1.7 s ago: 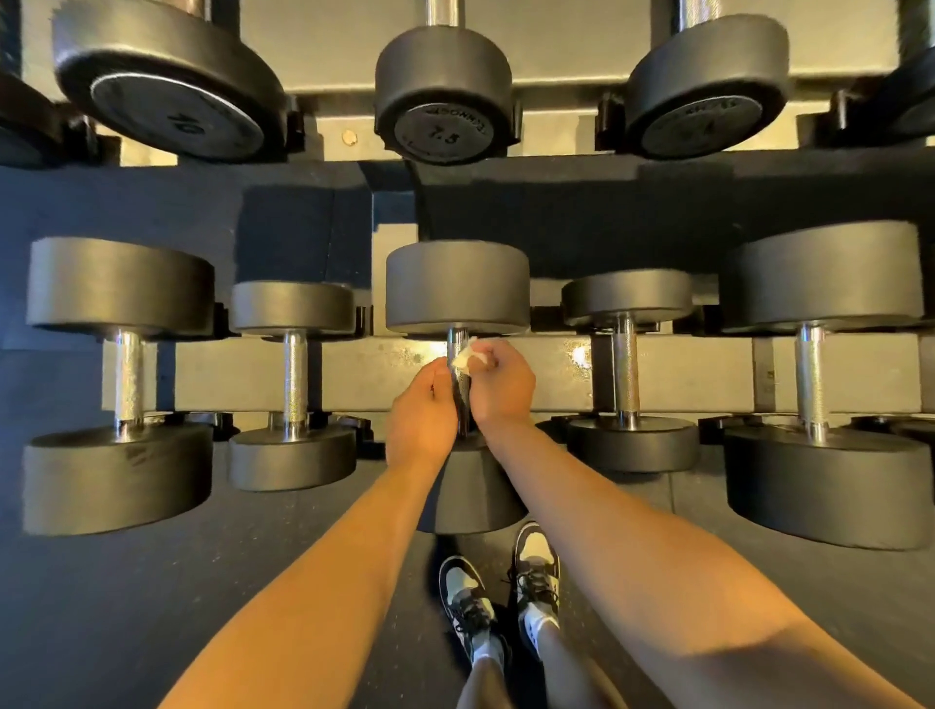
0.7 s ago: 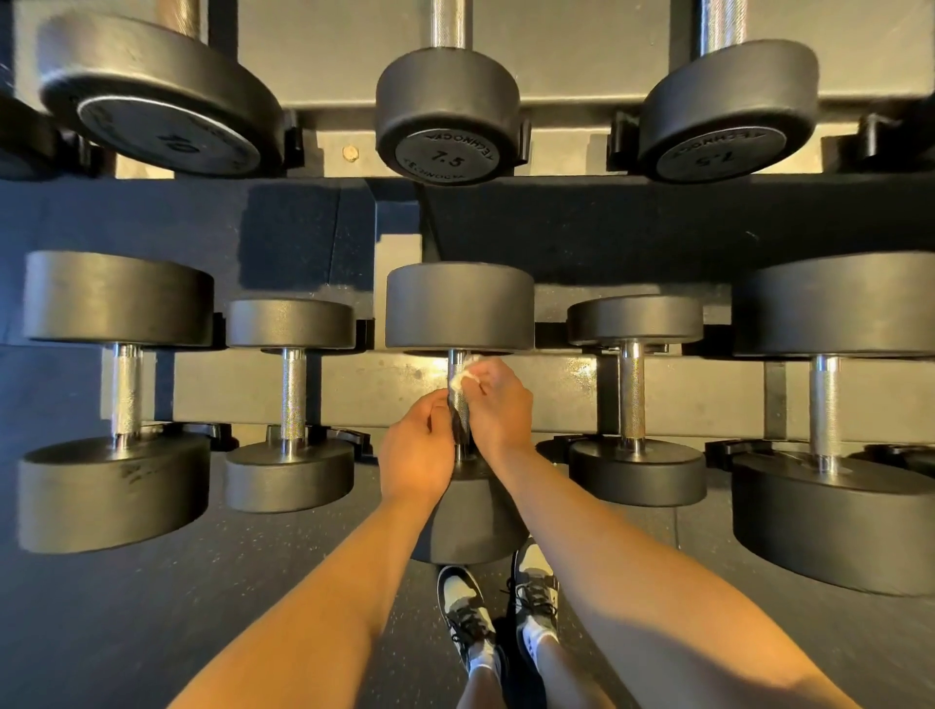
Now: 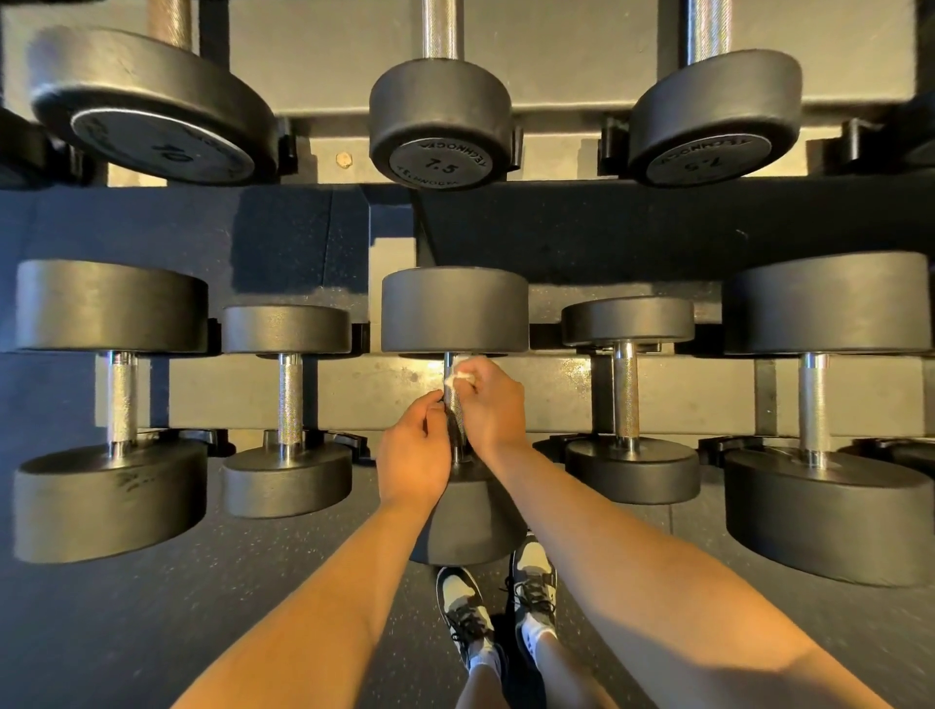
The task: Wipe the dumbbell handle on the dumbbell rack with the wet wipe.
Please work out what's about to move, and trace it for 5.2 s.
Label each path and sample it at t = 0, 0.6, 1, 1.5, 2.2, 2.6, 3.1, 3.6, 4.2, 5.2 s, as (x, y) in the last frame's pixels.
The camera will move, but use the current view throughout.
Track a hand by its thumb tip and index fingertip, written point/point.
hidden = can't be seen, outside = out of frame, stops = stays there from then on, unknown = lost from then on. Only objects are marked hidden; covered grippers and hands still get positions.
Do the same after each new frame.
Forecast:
white wet wipe: (457, 379) (464, 414) (432, 375) (452, 383) (463, 375) (456, 377) (462, 439) (459, 437) (450, 371) (455, 446)
left hand: (429, 403)/(446, 394) (436, 408)/(447, 394) (429, 375)/(422, 366) (448, 389)/(450, 380) (451, 367)/(454, 356) (444, 373)/(450, 365) (455, 431)/(463, 431) (455, 434)/(457, 426) (430, 423)/(443, 415) (423, 428)/(443, 425)
right hand: (465, 377)/(456, 375) (459, 415)/(458, 413) (473, 407)/(463, 395) (471, 404)/(461, 396) (475, 407)/(465, 390) (473, 410)/(465, 391) (478, 423)/(469, 407) (475, 439)/(464, 431) (447, 381)/(443, 359) (466, 451)/(453, 444)

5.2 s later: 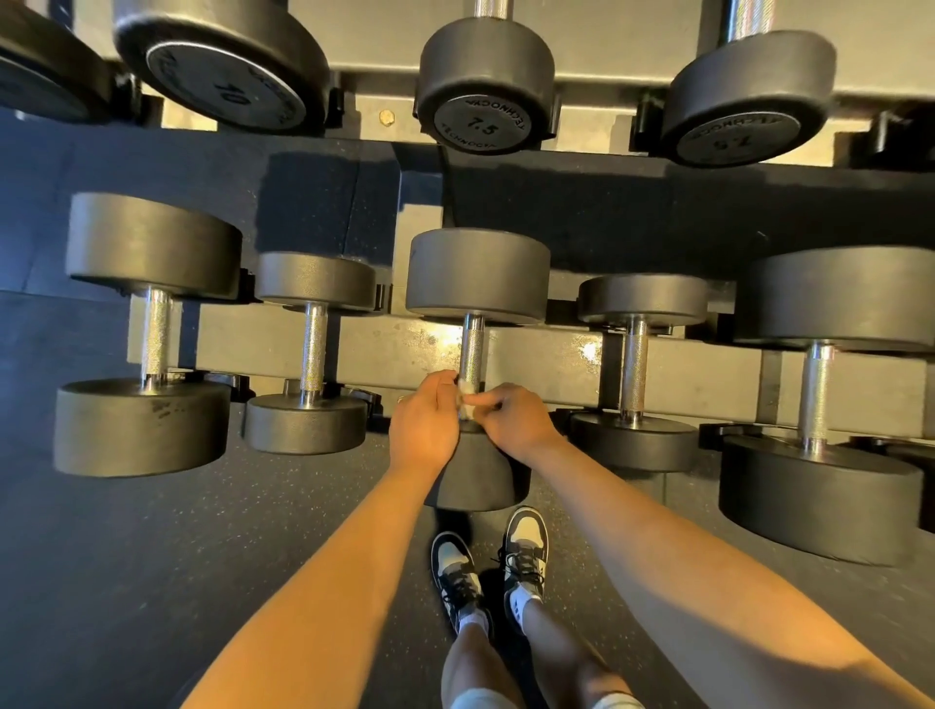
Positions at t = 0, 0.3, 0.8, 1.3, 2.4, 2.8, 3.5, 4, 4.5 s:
white wet wipe: (467, 403) (495, 386) (485, 345) (471, 323) (463, 360) (472, 354) (469, 370) (468, 388) (473, 399)
left hand: (440, 381)/(458, 382) (454, 369)/(464, 362) (454, 369)/(460, 356) (448, 368)/(458, 354) (443, 351)/(457, 343) (469, 345)/(477, 339) (463, 357)/(473, 351) (472, 383)/(480, 374) (471, 399)/(482, 388)
right hand: (478, 409)/(465, 402) (508, 389)/(499, 378) (486, 362)/(480, 343) (484, 339)/(474, 322) (479, 372)/(472, 357) (488, 376)/(484, 361) (490, 379)/(482, 362) (490, 388)/(478, 380) (485, 397)/(483, 386)

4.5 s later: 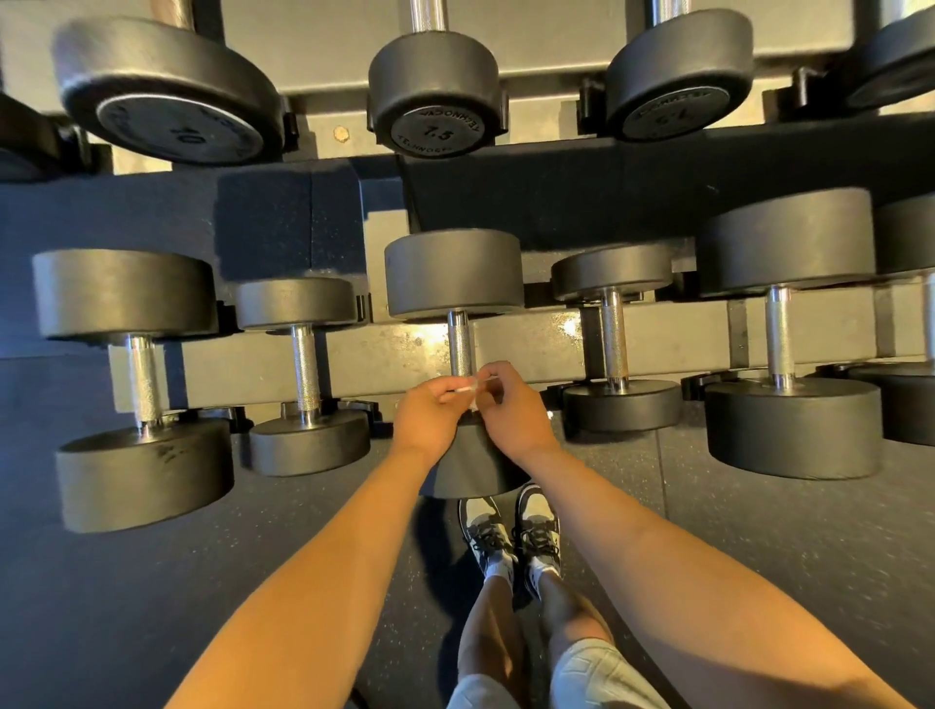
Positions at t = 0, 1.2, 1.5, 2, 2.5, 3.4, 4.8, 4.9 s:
white wet wipe: (469, 392) (490, 365) (556, 292) (739, 96) (766, 2) outside outside outside
left hand: (467, 392)/(476, 380) (473, 369)/(481, 356) (543, 296)/(540, 274) (702, 90)/(712, 90) outside outside outside outside
right hand: (480, 389)/(476, 378) (497, 373)/(488, 350) (571, 301)/(560, 280) (757, 69)/(758, 45) outside outside outside outside

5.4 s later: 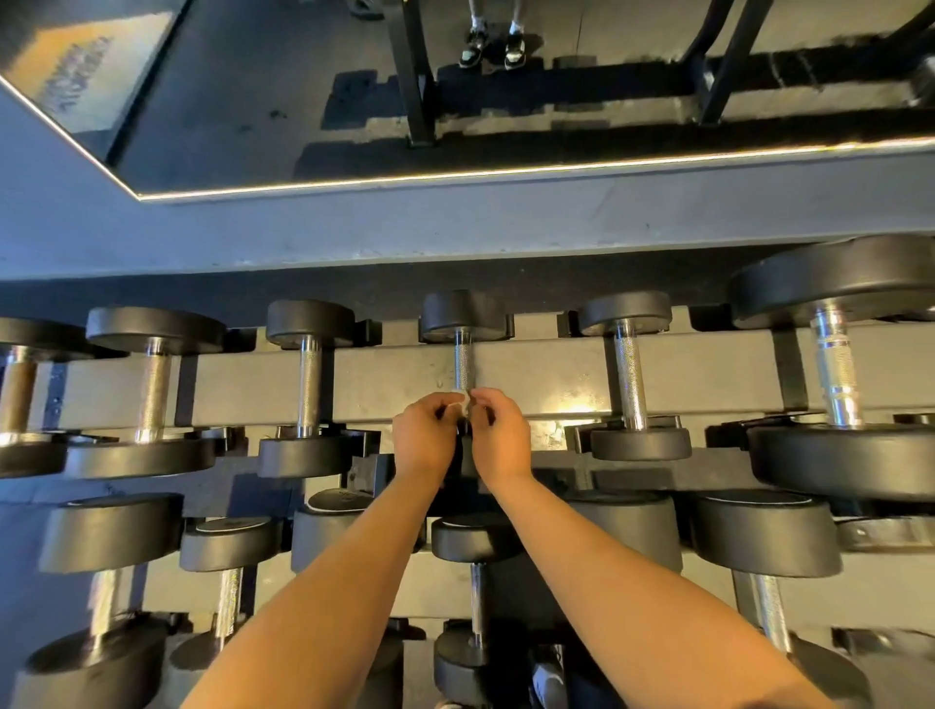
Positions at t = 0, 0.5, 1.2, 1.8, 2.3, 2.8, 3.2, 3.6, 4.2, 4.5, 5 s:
white wet wipe: (463, 405) (470, 404) (489, 390) (497, 387) (470, 364) (466, 361) (471, 365) (486, 395) (472, 409) (444, 388) (453, 350)
left hand: (451, 405)/(465, 397) (459, 414)/(462, 392) (446, 382)/(453, 360) (445, 383)/(450, 360) (445, 379)/(453, 361) (447, 378)/(454, 359) (446, 376)/(456, 360) (438, 410)/(453, 394) (439, 406)/(453, 397) (442, 391)/(447, 375) (457, 353)/(457, 337)
right hand: (479, 405)/(470, 393) (474, 405)/(470, 397) (490, 389)/(484, 380) (492, 395)/(499, 378) (469, 370)/(470, 349) (469, 363)/(469, 344) (468, 369)/(466, 357) (476, 403)/(477, 397) (465, 410)/(466, 408) (455, 388)/(441, 386) (478, 385)/(474, 370)

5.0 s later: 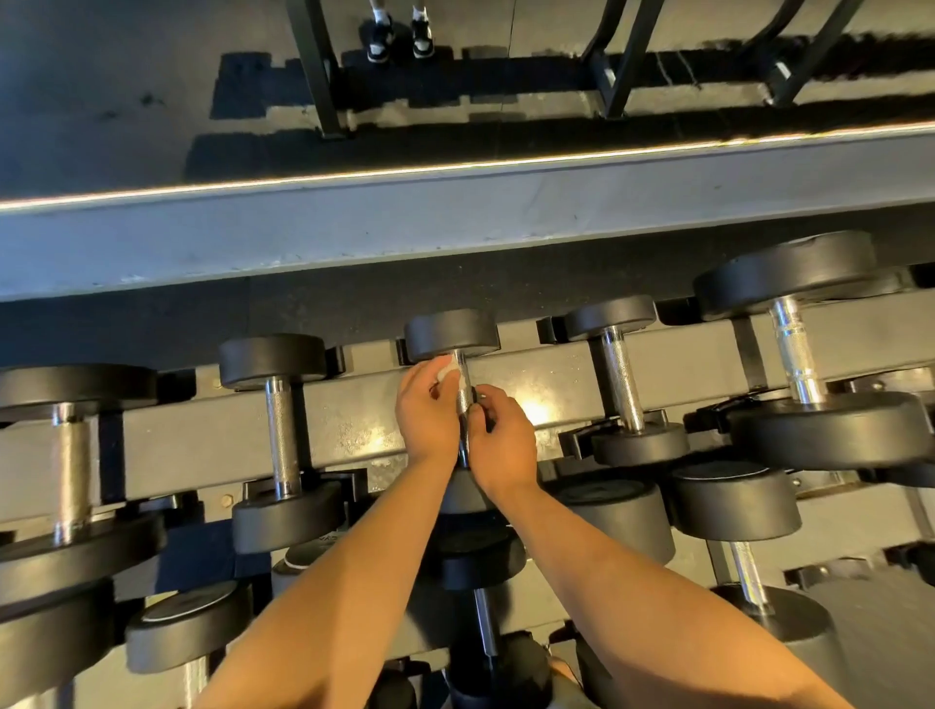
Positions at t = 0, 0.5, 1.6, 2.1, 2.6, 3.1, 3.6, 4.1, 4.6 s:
white wet wipe: (446, 373) (457, 362) (452, 364) (461, 362) (452, 369) (468, 436) (483, 441) (473, 388) (491, 408)
left hand: (451, 375)/(448, 358) (455, 370)/(457, 362) (447, 373)/(451, 357) (462, 368)/(467, 357) (446, 375)/(453, 361) (467, 432)/(477, 425) (478, 448)/(488, 431) (454, 436)/(451, 400) (456, 437)/(452, 400)
right hand: (478, 407)/(470, 391) (479, 408)/(474, 390) (482, 407)/(478, 391) (482, 407)/(476, 389) (486, 406)/(476, 392) (490, 424)/(478, 409) (493, 441)/(487, 433) (465, 391)/(459, 382) (491, 417)/(493, 412)

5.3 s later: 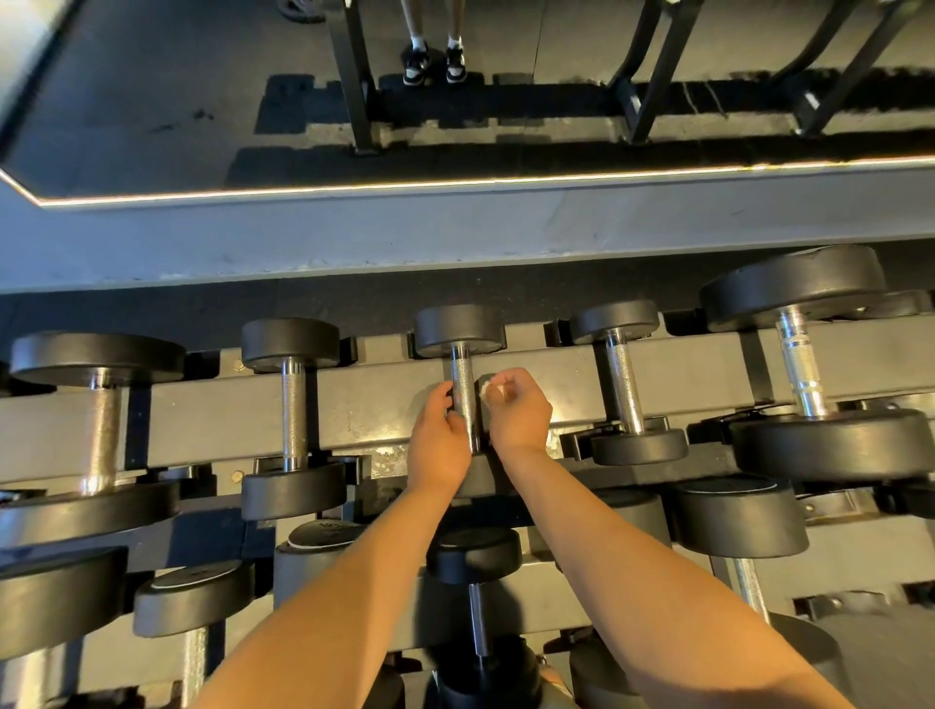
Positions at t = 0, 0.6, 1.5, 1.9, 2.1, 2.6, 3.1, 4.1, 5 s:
white wet wipe: (497, 390) (470, 381) (474, 420) (478, 423) (478, 428) (471, 390) (459, 399) (451, 368) (464, 356)
left hand: (455, 409)/(455, 380) (454, 402)/(454, 367) (451, 411)/(451, 380) (448, 433)/(452, 413) (449, 430)/(452, 411) (450, 417)/(454, 393) (450, 406)/(454, 391) (455, 373)/(451, 353) (456, 366)/(460, 352)
right hand: (498, 388)/(492, 387) (479, 373)/(471, 377) (476, 421)/(475, 416) (477, 428)/(481, 421) (479, 436)/(479, 431) (473, 392)/(471, 386) (467, 400)/(453, 394) (474, 405)/(469, 385) (478, 406)/(472, 390)

